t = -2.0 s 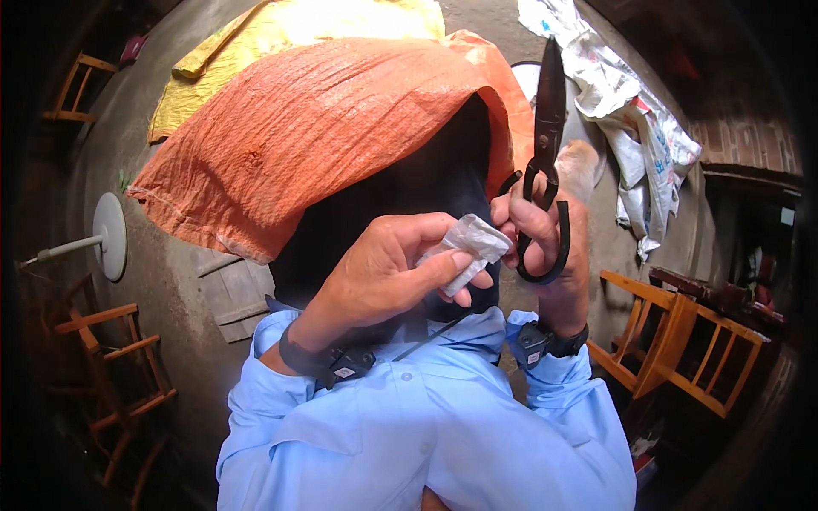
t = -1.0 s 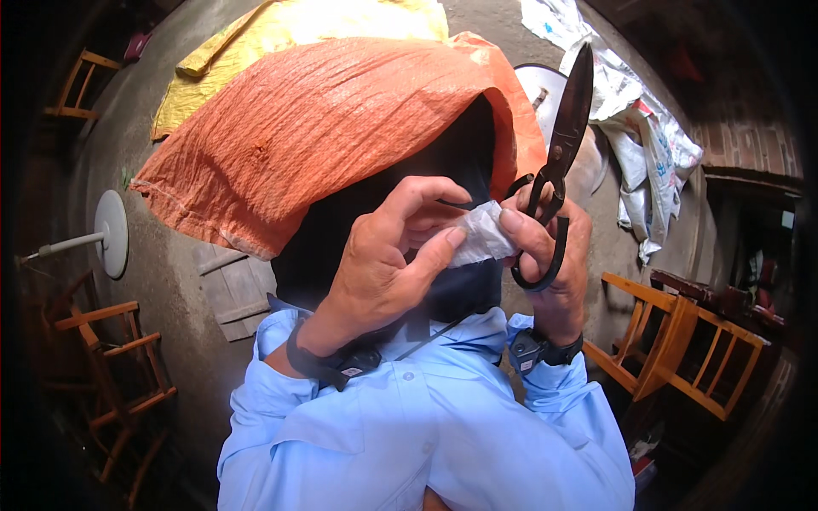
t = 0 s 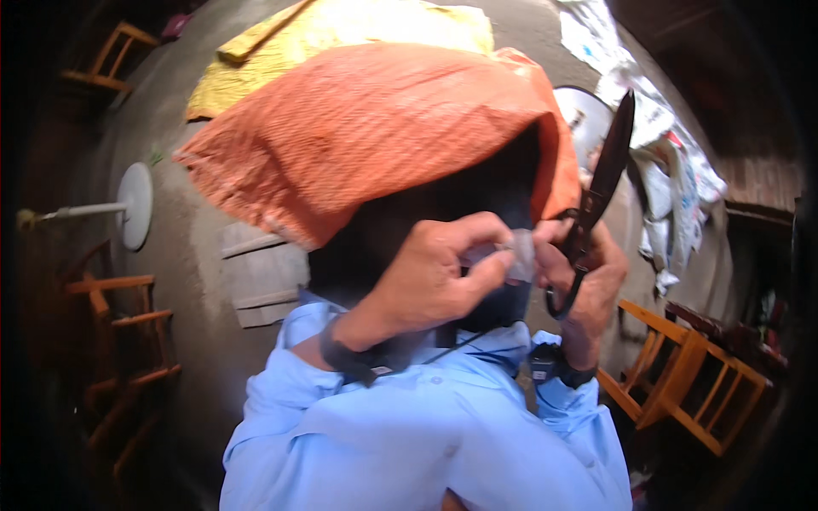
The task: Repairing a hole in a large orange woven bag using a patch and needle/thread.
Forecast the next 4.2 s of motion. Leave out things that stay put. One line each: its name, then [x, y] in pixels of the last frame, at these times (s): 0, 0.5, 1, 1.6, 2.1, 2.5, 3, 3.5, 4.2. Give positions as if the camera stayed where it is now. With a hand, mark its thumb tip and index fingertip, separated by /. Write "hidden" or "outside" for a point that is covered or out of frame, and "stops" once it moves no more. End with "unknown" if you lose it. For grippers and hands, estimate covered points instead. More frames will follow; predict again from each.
large black scissors: [582, 227] [581, 223] [580, 217] [574, 215] [579, 219] [572, 294] [561, 317] stops
small white patch: [514, 255] [523, 259] [503, 253] [498, 259] [501, 261] [484, 234] [477, 226] [488, 235] [493, 253]
left hand: [504, 261]/[503, 257] [510, 269]/[513, 261] [498, 254]/[502, 255] [485, 229]/[499, 251] [498, 258]/[492, 256] [471, 222]/[467, 223] [465, 218]/[459, 218] [474, 227]/[468, 226] [474, 250]/[466, 221]
right hand: [534, 245]/[548, 235] [540, 248]/[555, 240] [524, 245]/[539, 236] [522, 246]/[538, 240] [526, 249]/[539, 244] [620, 346]/[531, 332] [615, 350]/[526, 363] [611, 343]/[529, 362] [609, 334]/[516, 360]

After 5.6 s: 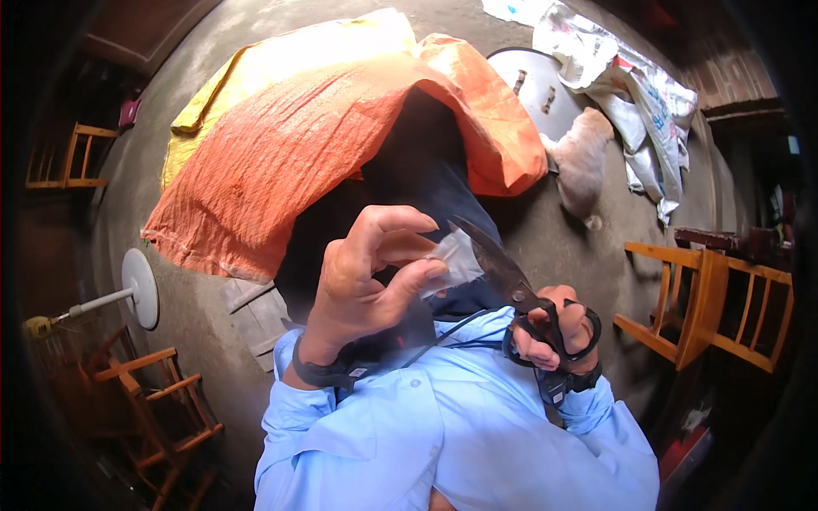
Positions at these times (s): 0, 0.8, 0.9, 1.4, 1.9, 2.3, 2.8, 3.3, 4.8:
large black scissors: [520, 296] [546, 249] [525, 277] [514, 299] [518, 296] [518, 296] [518, 296] [518, 296] hidden
small white patch: [452, 261] [434, 267] [434, 266] [400, 250] [410, 254] [418, 243] [431, 234] [431, 233] [381, 240]
left hand: [436, 269]/[421, 224] [428, 263]/[420, 249] [426, 263]/[416, 247] [391, 249]/[383, 229] [411, 257]/[383, 248] [403, 249]/[409, 239] [413, 238]/[418, 227] [414, 238]/[420, 225] [373, 265]/[361, 215]
right hand: [584, 308]/[515, 347] [536, 247]/[532, 271] [515, 268]/[519, 290] [499, 294]/[508, 297] [529, 172]/[527, 172] [535, 153]/[535, 162] [542, 158]/[545, 162] [558, 142]/[555, 145] [401, 225]/[395, 220]

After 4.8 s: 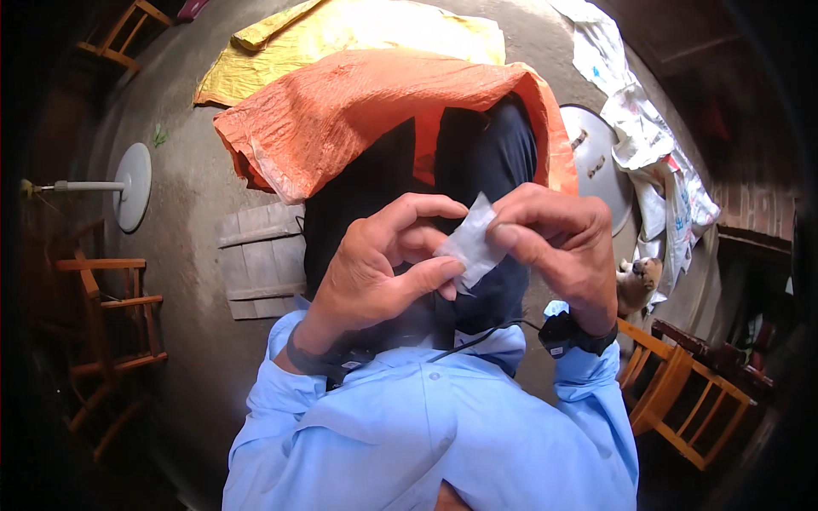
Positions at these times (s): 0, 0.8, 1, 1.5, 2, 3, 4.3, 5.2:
small white patch: [473, 244] [464, 124] [428, 130] [458, 255] [439, 235] [501, 246] [493, 200] [388, 215]
large orange woven bag: [383, 100] [362, 100] [366, 101] [389, 145] [406, 149] [487, 112] [392, 156] [379, 155]
needle with white thread: hidden hidden [466, 159] hidden hidden [521, 199] hidden hidden
left hand: [455, 263]/[458, 212] [216, 167]/[266, 143] [289, 124]/[305, 111] [311, 261]/[292, 193] [354, 284]/[368, 234] [204, 159]/[198, 129] [361, 209]/[369, 176] [335, 189]/[349, 175]
right hand: [501, 240]/[496, 232] [503, 127]/[495, 109] [460, 126]/[446, 115] [487, 232]/[481, 224] [465, 221]/[461, 219] [519, 232]/[515, 235] [509, 178]/[502, 166] [417, 206]/[417, 193]

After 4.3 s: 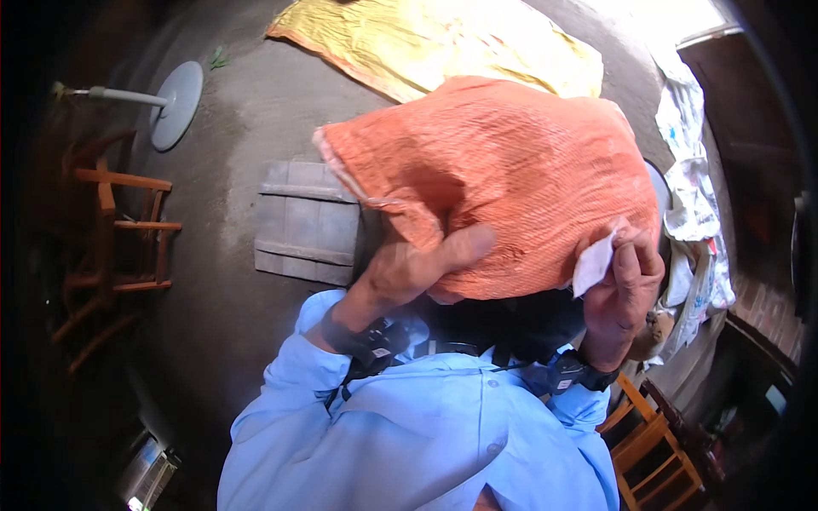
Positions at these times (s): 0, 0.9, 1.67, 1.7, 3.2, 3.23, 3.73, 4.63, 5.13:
small white patch: [593, 264] [502, 250] [493, 239] [493, 240] [479, 230] [479, 231] [486, 231] [483, 222] [479, 229]
large orange woven bag: [505, 179] [498, 176] [506, 169] [507, 169] [525, 166] [524, 166] [528, 167] [523, 165] [527, 171]
needle with white thread: hidden hidden [503, 237] [504, 237] [517, 233] [518, 235] [512, 226] [506, 225] [517, 253]
left hand: [482, 239]/[482, 195] [456, 205]/[459, 184] [483, 243]/[486, 233] [482, 241]/[484, 233] [469, 231]/[470, 208] [468, 231]/[468, 208] [473, 231]/[475, 207] [481, 227]/[479, 207] [478, 231]/[477, 219]
right hand: [613, 251]/[611, 237] [531, 250]/[538, 240] [514, 243]/[524, 234] [513, 243]/[524, 233] [522, 241]/[531, 238] [524, 242]/[534, 237] [516, 238]/[527, 236] [514, 236]/[521, 231] [523, 266]/[532, 253]

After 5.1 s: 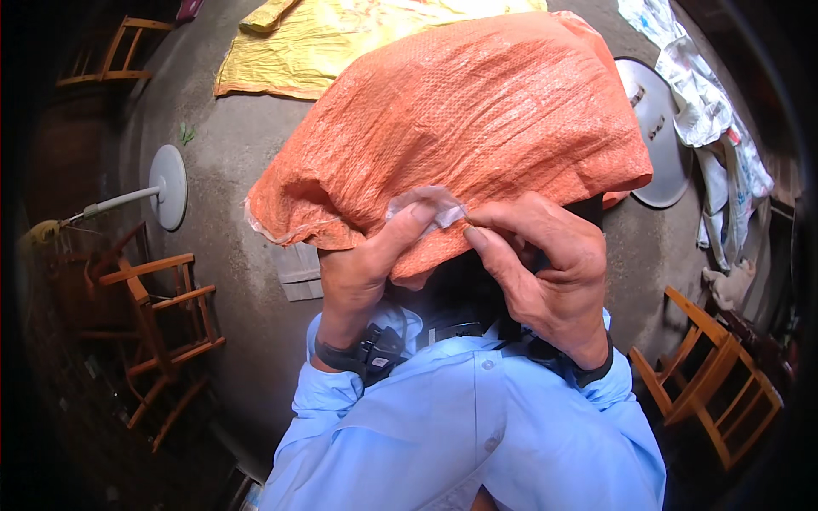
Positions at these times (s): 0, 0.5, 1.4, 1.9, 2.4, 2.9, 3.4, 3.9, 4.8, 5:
needle with white thread: [465, 221] [446, 212] [466, 211] [463, 230] [473, 230] [459, 228] [460, 238] [462, 234] [458, 229] [455, 227]
right hand: [480, 233]/[480, 215] [458, 220]/[469, 213] [479, 215]/[486, 209] [480, 247]/[478, 227] [485, 239]/[489, 225] [477, 236]/[484, 227] [476, 248]/[481, 237] [476, 249]/[479, 239] [475, 245]/[477, 239] [470, 242]/[474, 240]

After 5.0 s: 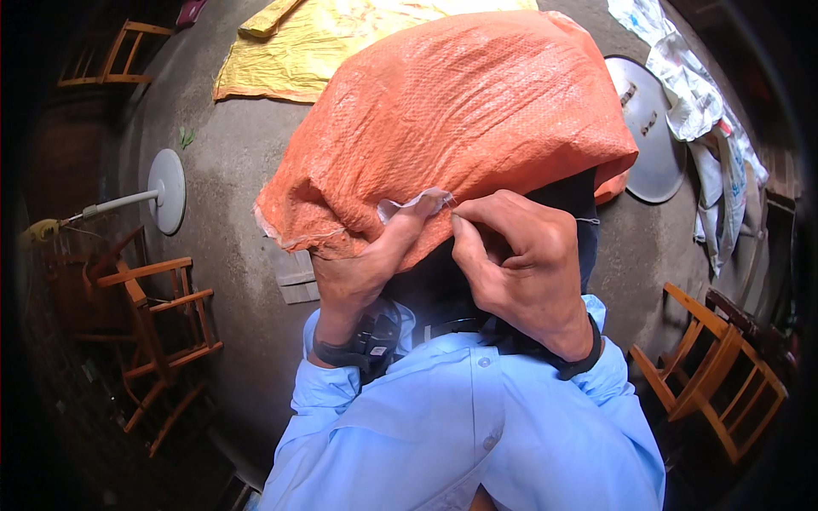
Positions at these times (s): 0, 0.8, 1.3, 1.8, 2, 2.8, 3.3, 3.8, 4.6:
large orange woven bag: [450, 118] [435, 123] [430, 122] [421, 124] [422, 125] [413, 127] [419, 127] [428, 124] [441, 119]
left hand: [433, 199]/[413, 184] [416, 200]/[422, 187] [412, 196]/[424, 186] [420, 199]/[426, 183] [419, 202]/[429, 196] [418, 190]/[429, 186] [429, 207]/[435, 208] [420, 208]/[425, 193] [424, 229]/[423, 200]
right hand: [466, 225]/[470, 221] [465, 226]/[465, 213] [465, 223]/[465, 209] [459, 219]/[464, 205] [459, 221]/[464, 207] [461, 217]/[463, 202] [470, 220]/[467, 209] [467, 224]/[464, 210] [458, 220]/[462, 217]

